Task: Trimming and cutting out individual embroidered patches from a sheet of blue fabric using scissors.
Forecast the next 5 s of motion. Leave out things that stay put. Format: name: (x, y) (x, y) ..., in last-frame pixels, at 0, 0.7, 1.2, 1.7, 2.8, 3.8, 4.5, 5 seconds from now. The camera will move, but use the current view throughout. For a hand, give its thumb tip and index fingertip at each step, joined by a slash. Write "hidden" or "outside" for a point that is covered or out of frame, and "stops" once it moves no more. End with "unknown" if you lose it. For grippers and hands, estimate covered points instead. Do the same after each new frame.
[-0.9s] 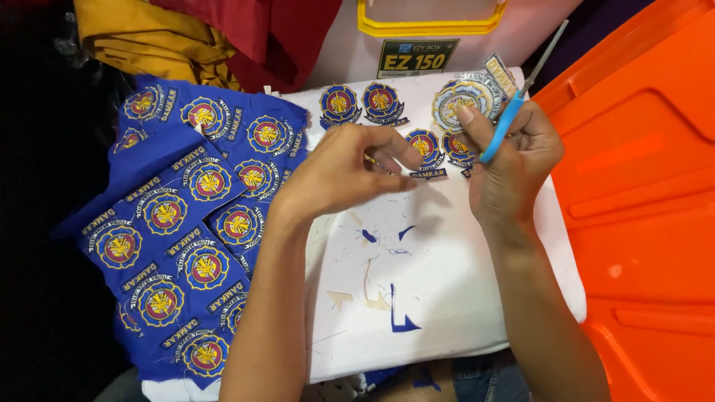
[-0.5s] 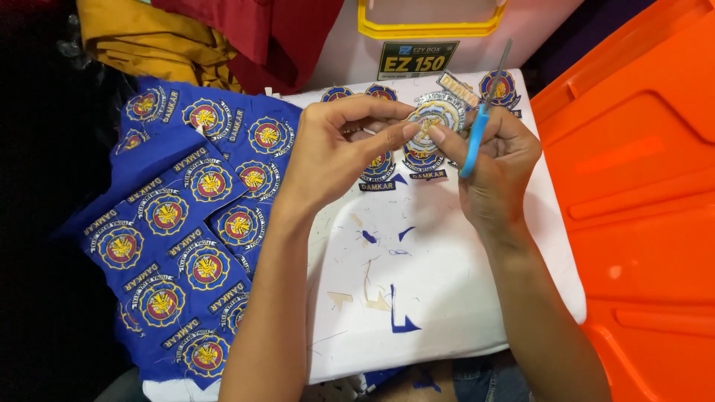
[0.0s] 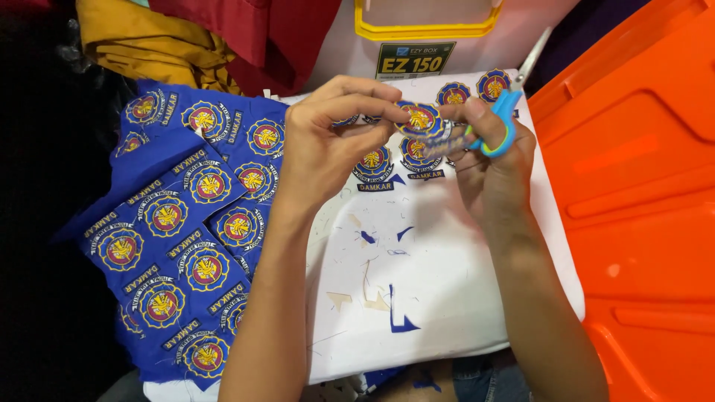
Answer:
blue-handled scissors: (513, 95) (488, 102) (484, 104) (488, 105) (465, 108) (467, 111) (468, 82) (475, 81)
cut-out embroidered DAMKAR patch: (425, 125) (427, 119) (426, 121) (417, 127) (401, 136) (408, 125) (433, 88) (438, 86)
left hand: (399, 121)/(400, 107) (411, 133)/(406, 138) (406, 111)/(411, 120) (399, 111)/(406, 120) (398, 102)/(399, 112) (399, 121)/(393, 117) (329, 97)/(336, 95) (373, 119)/(361, 97)
right hand: (467, 103)/(457, 119) (439, 124)/(474, 138) (436, 127)/(469, 139) (440, 125)/(458, 133) (415, 130)/(456, 147) (423, 133)/(454, 143) (463, 113)/(486, 116) (457, 91)/(489, 111)

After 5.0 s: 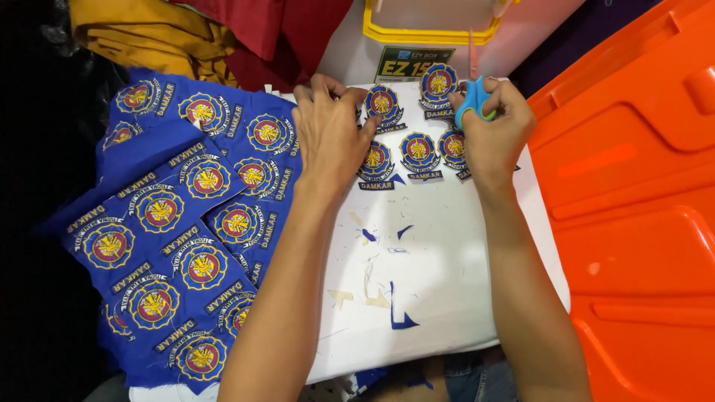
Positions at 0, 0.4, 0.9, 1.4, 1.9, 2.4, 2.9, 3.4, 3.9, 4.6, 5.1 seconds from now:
blue-handled scissors: (474, 86) (485, 86) (455, 92) (470, 91) (426, 230) (505, 92) (429, 88) (429, 212) (361, 260) (348, 283) (359, 297)
cut-out embroidered DAMKAR patch: (439, 89) (443, 88) (415, 100) stops
cut-out embroidered DAMKAR patch: (383, 108) (376, 91) (384, 102) (385, 105) (378, 99) (359, 88) (353, 92) (350, 82) (352, 84) (346, 49) (335, 92)
left hand: (374, 118)/(363, 97) (362, 82)/(356, 83) (371, 91)/(369, 92) (373, 94)/(371, 94) (364, 89)/(361, 89) (341, 77)/(344, 74) (336, 80)/(340, 71) (332, 76)/(335, 62) (335, 78)/(337, 63) (331, 41)/(332, 26) (326, 70)/(324, 56)
right hand: (456, 95)/(487, 116) (462, 96)/(492, 121) (434, 102)/(469, 124) (430, 109)/(480, 127) (410, 264)/(445, 230) (483, 105)/(512, 130) (442, 114)/(456, 108) (446, 234)/(456, 213) (370, 299)/(387, 275) (385, 283)/(414, 213) (354, 306)/(363, 294)

